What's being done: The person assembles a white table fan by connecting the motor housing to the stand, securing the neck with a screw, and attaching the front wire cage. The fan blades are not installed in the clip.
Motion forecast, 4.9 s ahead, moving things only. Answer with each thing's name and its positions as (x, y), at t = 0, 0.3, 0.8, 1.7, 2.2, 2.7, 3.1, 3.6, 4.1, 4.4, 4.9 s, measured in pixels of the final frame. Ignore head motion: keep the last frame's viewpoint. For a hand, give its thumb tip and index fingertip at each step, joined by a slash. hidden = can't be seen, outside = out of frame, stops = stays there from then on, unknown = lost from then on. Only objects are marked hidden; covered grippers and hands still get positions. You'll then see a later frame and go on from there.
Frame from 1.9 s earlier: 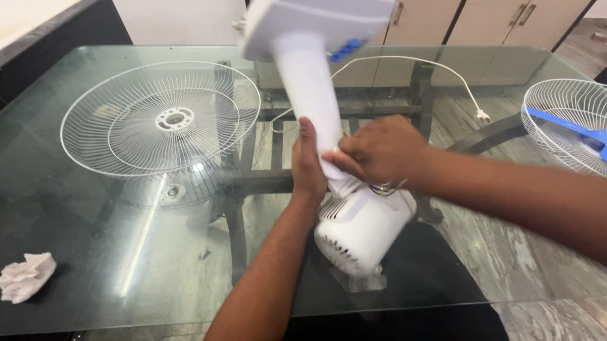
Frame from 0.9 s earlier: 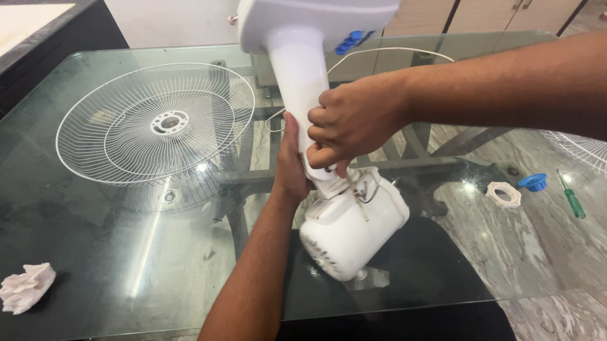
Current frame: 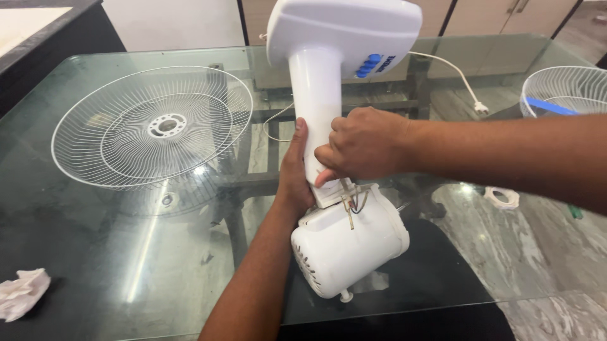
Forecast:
white table fan body with motor: (321, 133) (317, 129) (307, 128) (314, 131) (392, 172) (399, 185) (391, 169) (353, 160) (357, 172) (353, 168) (346, 156)
left hand: (299, 122)/(334, 122) (285, 124)/(323, 120) (277, 123)/(322, 129) (289, 122)/(331, 125) (377, 166)/(393, 184) (398, 175)/(413, 196) (364, 151)/(391, 169) (339, 141)/(363, 158) (347, 151)/(368, 164) (335, 142)/(362, 153) (345, 139)/(359, 150)
right hand: (324, 185)/(349, 154) (312, 173)/(347, 161) (308, 154)/(332, 169) (338, 173)/(314, 162) (388, 204)/(367, 175) (404, 226)/(395, 180) (379, 211)/(380, 168) (363, 187)/(347, 155) (363, 201)/(359, 166) (359, 203)/(360, 165) (409, 223)/(378, 187)

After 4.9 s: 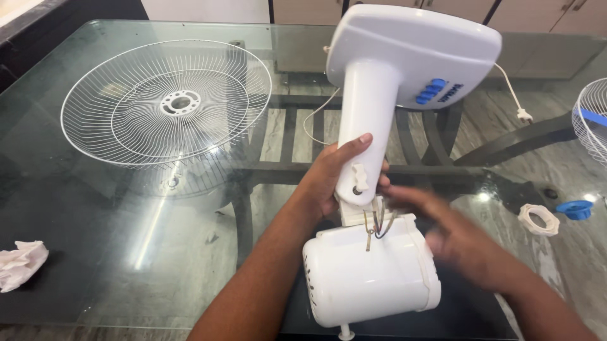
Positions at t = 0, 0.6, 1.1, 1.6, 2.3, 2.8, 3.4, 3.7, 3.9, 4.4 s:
white table fan body with motor: (363, 156) (366, 158) (378, 146) (373, 121) (392, 120) (384, 128) (430, 125) (426, 124) (422, 113) (412, 90)
left hand: (364, 138)/(377, 150) (367, 137)/(379, 153) (349, 119)/(396, 129) (327, 119)/(389, 114) (400, 167)/(393, 109) (399, 171)/(370, 108) (439, 124)/(401, 49) (448, 93)/(415, 63) (447, 95)/(417, 52) (436, 94)/(412, 44)
right hand: (430, 240)/(396, 194) (428, 271)/(402, 207) (424, 277)/(405, 218) (449, 199)/(416, 193) outside/(394, 57) (513, 69)/(446, 99) (448, 84)/outside (479, 54)/outside (522, 39)/outside outside

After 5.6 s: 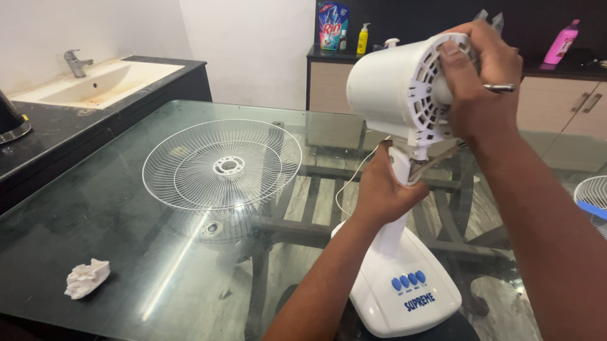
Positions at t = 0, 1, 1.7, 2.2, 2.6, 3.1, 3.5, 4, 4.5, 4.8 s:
white table fan body with motor: (400, 175) (405, 189) (406, 189) (400, 194) (400, 187) (413, 160) (410, 164) stops
left hand: (423, 185)/(399, 141) (429, 195)/(409, 167) (383, 184)/(392, 163) (384, 182)/(382, 151) (384, 183)/(367, 157) (390, 196)/(387, 173) (400, 211)/(387, 183) (403, 245)/(384, 188) (400, 245)/(379, 189) (404, 250)/(375, 190)
right hand: (449, 51)/(444, 54) (452, 196)/(464, 176) (411, 223)/(423, 178) (382, 247)/(397, 194) (380, 237)/(400, 194) (396, 216)/(410, 184) (413, 231)/(418, 202) (421, 248)/(417, 213) (414, 250)/(413, 210) (422, 243)/(415, 212)

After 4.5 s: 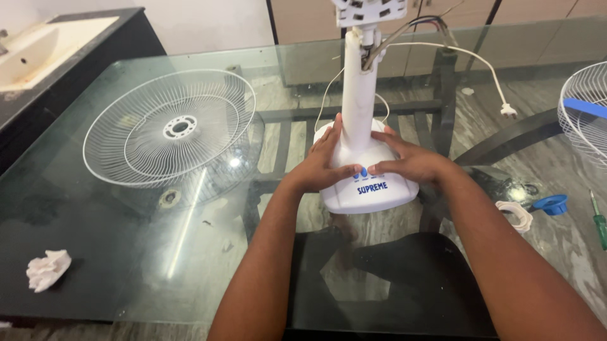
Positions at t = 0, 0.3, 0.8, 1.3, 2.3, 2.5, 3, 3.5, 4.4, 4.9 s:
left hand: (359, 171)/(335, 117) (365, 175)/(333, 119) (357, 171)/(334, 122) (363, 172)/(329, 127) stops
right hand: (372, 173)/(373, 133) (378, 165)/(375, 135) (380, 167)/(378, 134) (370, 167)/(374, 132) (372, 169)/(375, 134) (376, 168)/(372, 137) (378, 159)/(375, 135) (378, 164)/(375, 133) (374, 165)/(377, 133) (379, 159)/(376, 136)

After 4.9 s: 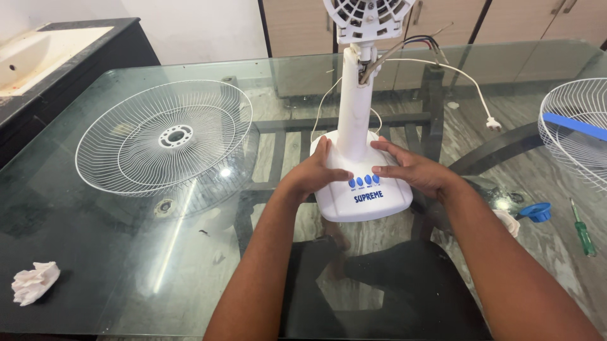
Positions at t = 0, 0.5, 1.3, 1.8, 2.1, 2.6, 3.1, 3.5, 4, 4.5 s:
right hand: (374, 170)/(371, 147) (372, 176)/(370, 145) (370, 178)/(372, 143) (368, 173)/(371, 142) (376, 165)/(371, 143) (376, 165)/(372, 143) (371, 173)/(373, 143) (369, 178)/(374, 144) (387, 143)/(372, 144) (385, 149)/(373, 142)

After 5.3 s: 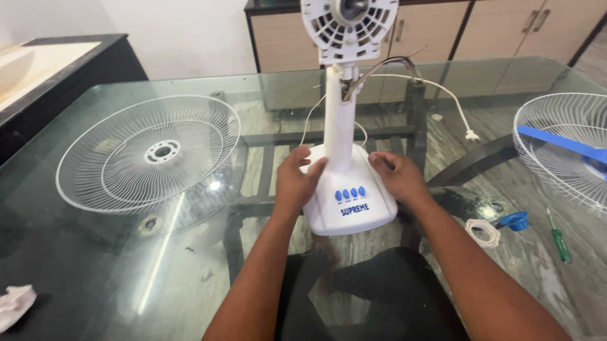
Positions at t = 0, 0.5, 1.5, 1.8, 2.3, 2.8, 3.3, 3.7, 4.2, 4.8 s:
white wire fan guard with ring hub: (162, 152) (162, 152) (162, 152) (162, 152) (154, 141) (57, 8) outside outside (370, 8) (355, 28)
left hand: (326, 162)/(309, 149) (339, 155)/(326, 137) (215, 155)/(222, 174) (197, 161)/(217, 171) (206, 172)/(211, 170) (177, 138)/(171, 128) (163, 127)/(188, 121) (225, 119)/(222, 95) (265, 131)/(268, 110) (238, 136)/(259, 122)
right hand: (372, 160)/(374, 157) (346, 171)/(350, 170) (361, 156)/(355, 150) (360, 156)/(358, 149) (364, 156)/(377, 143) (371, 155)/(382, 136) (377, 160)/(399, 125) (552, 35)/outside outside (545, 9)/outside

